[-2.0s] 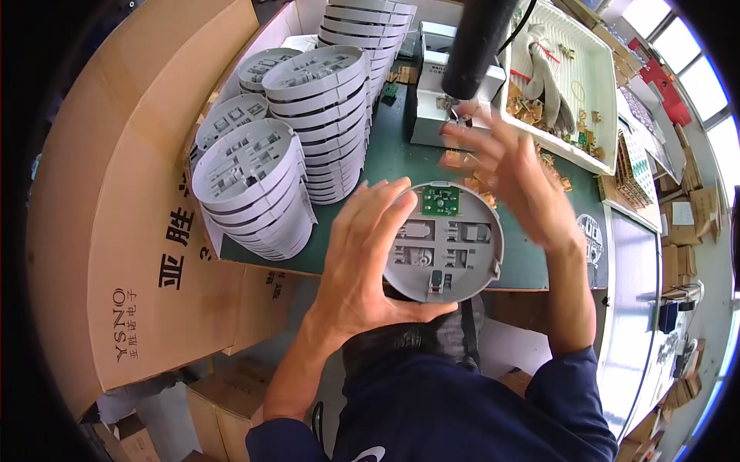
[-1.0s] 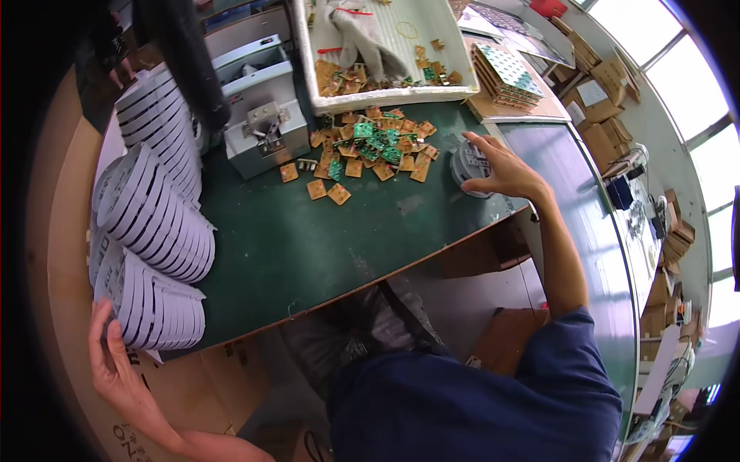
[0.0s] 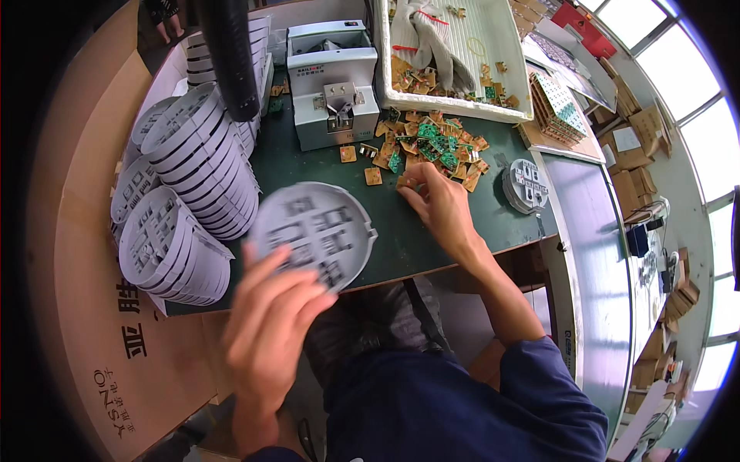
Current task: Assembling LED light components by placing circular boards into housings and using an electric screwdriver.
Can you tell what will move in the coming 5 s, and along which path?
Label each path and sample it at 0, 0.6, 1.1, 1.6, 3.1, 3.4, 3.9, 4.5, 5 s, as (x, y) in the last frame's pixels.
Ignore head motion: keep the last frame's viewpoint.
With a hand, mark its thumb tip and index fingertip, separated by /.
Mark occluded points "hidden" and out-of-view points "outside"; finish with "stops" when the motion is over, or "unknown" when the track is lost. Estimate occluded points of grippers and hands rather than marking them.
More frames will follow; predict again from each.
black electric screwdriver: (229, 55) (229, 55) (229, 55) (229, 55) (229, 55) (229, 55) (284, 61) (336, 45) (330, 82)
round grey plastic housing: (312, 237) (334, 207) (334, 207) (334, 207) (338, 210) stops
small green and tan circuit board: (407, 180) (366, 226) (354, 230) (366, 232) (333, 186) stops
left hand: (317, 296)/(306, 288) (357, 237)/(351, 216) (343, 241)/(340, 224) (350, 246)/(343, 231) (363, 236)/(322, 188) stops
right hand: (401, 192)/(412, 178) (367, 236)/(375, 215) (365, 241)/(350, 219) (371, 244)/(353, 225) (357, 199)/(341, 179) (358, 182)/(338, 160) outside/(271, 11) (316, 31)/(328, 22) (292, 112)/(301, 69)

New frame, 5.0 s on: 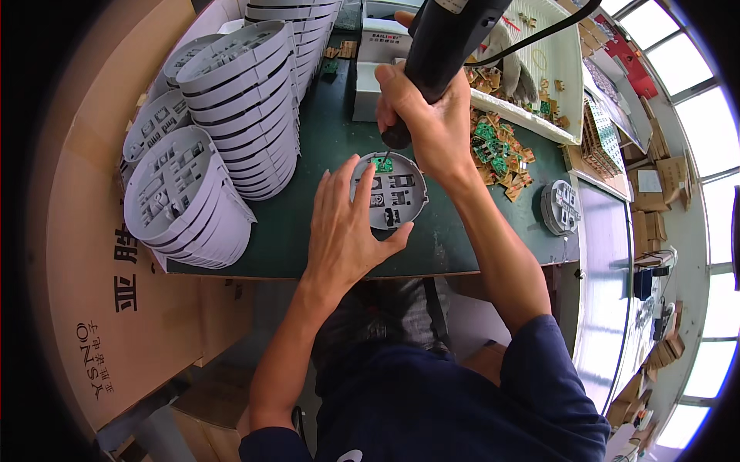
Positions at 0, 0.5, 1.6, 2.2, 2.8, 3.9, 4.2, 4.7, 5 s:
black electric screwdriver: (439, 55) (429, 58) outside stops
round grey plastic housing: (388, 191) (389, 191) (413, 243) (515, 189) (566, 203) (609, 259) (625, 285) stops
round grey plastic housing: (169, 182) (169, 182) (169, 182) (169, 182) (169, 182) (382, 200) (394, 199) (387, 202) (387, 202)
small green and tan circuit board: (382, 165) (380, 165) (406, 198) hidden hidden hidden hidden hidden hidden
small green and tan circuit board: hidden hidden (424, 163) (424, 163) (424, 163) (424, 163) (424, 163) (428, 169) (414, 200)
left hand: (403, 225)/(367, 166) (402, 225)/(366, 167) (414, 275)/(371, 190) (159, 227)/(150, 203) (140, 221)/(141, 207) (370, 246)/(370, 238) (378, 233)/(378, 220) (400, 197)/(402, 179) (407, 193)/(422, 195)
right hand: (372, 74)/(387, 32) (364, 88)/(379, 53) (449, 182)/(372, 192) (455, 218)/(476, 146) (543, 221)/(564, 172) (585, 210)/(602, 186) (439, 176)/(435, 151) (427, 196)/(426, 157) (417, 225)/(416, 177)

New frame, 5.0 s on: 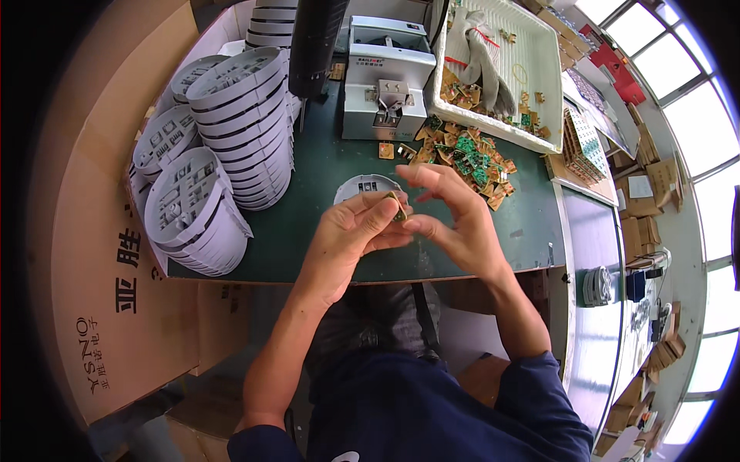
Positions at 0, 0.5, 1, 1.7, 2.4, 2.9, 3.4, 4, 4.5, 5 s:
black electric screwdriver: (316, 46) (316, 46) (316, 46) (316, 46) (316, 46) (316, 46) (333, 52) (423, 38) (437, 75) (425, 81)
small green and tan circuit board: (398, 208) (402, 204) (402, 216) (413, 221) (384, 183) (368, 187) stops
left hand: (390, 201)/(406, 204) (384, 206)/(380, 192) (389, 226)/(386, 211) (386, 233)/(388, 222) (391, 241)/(347, 176) (390, 244)/(356, 184) stops
right hand: (400, 230)/(399, 187) (405, 220)/(402, 185) (406, 231)/(394, 201) (414, 233)/(395, 208) (393, 189)/(387, 167) (390, 203)/(377, 178) (340, 28)/outside (395, 1)/(407, 12) (376, 87)/(391, 53) (372, 93)/(384, 57)

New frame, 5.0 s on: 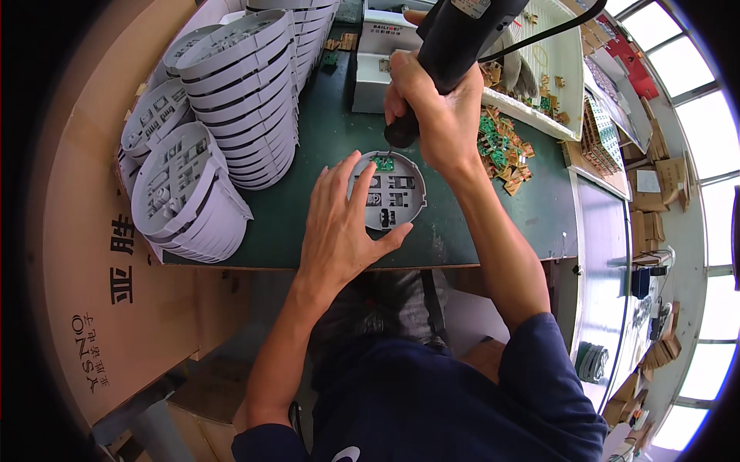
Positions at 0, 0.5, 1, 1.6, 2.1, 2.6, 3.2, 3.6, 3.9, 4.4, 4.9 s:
black electric screwdriver: (449, 52) (426, 48) (438, 10) outside stops
round grey plastic housing: (387, 191) (388, 190) (383, 201) (483, 189) (557, 207) stops
round grey plastic housing: (172, 178) (172, 178) (172, 178) (172, 178) (170, 169) (376, 193) (382, 182) stops
small green and tan circuit board: hidden hidden hidden hidden (508, 180) (503, 178) (419, 202) (418, 204) (417, 212) (421, 216) (411, 216)
right hand: (388, 61)/(402, 24) (362, 77)/(376, 55) (374, 41)/(387, 13) (484, 221)/(456, 159) (507, 195)/(533, 171) (494, 192)/(508, 165) (416, 222)/(420, 180) (419, 224)/(415, 185) (418, 230)/(408, 191) (414, 229)/(400, 201) (410, 230)/(396, 201)

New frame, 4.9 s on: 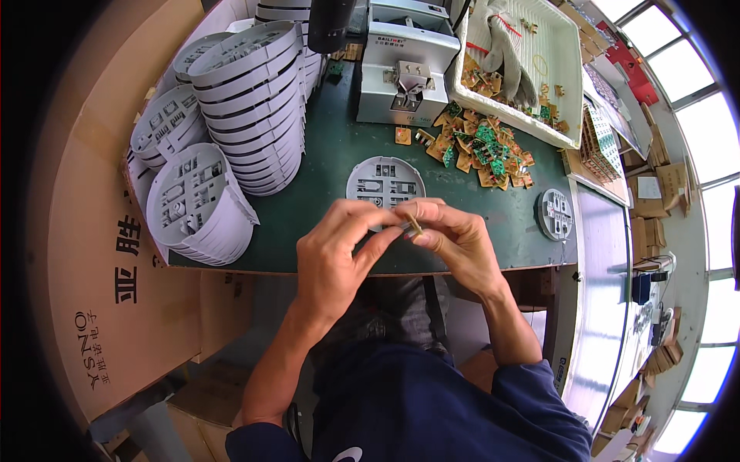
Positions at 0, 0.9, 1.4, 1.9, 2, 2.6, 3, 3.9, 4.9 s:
black electric screwdriver: (331, 25) (331, 25) (359, 38) (456, 21) (448, 21) (463, 60) (449, 63) (431, 29) outside
round grey plastic housing: (386, 191) (382, 197) (386, 195) (386, 197) (386, 196) (387, 196) (388, 196) (384, 219) (554, 204)
small green and tan circuit board: (413, 224) (386, 171) (385, 169) (385, 171) (385, 171) (385, 170) (385, 171) (386, 186) hidden
left hand: (390, 242)/(387, 211) (402, 231)/(370, 165) stops
right hand: (412, 238)/(398, 209) (412, 185)/(398, 160) outside outside outside (402, 68)/(420, 30) (392, 76)/(410, 44) (379, 42)/(397, 19) (530, 229)/(560, 178)

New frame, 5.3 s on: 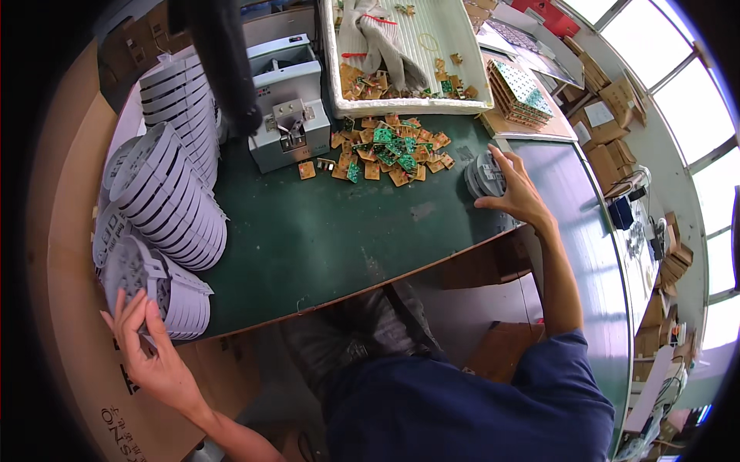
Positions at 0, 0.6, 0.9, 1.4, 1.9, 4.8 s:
black electric screwdriver: (223, 64) (223, 64) (223, 64) (223, 64) (223, 64) (295, 50)
round grey plastic housing: (133, 277) (302, 241) (302, 235) (302, 235) (302, 235) (316, 235)
small green and tan circuit board: hidden hidden (412, 171) (350, 230) (343, 238) (306, 212)
left hand: (150, 305)/(148, 301) (328, 268)/(324, 262) (336, 251)/(327, 233) (335, 247)/(331, 232) (330, 250)/(319, 237) (341, 261)/(294, 216)
right hand: (477, 205)/(492, 145) (416, 182)/(424, 155) (409, 183)/(414, 160) (349, 246)/(337, 214) (345, 252)/(332, 225) (252, 26)/(265, 27)

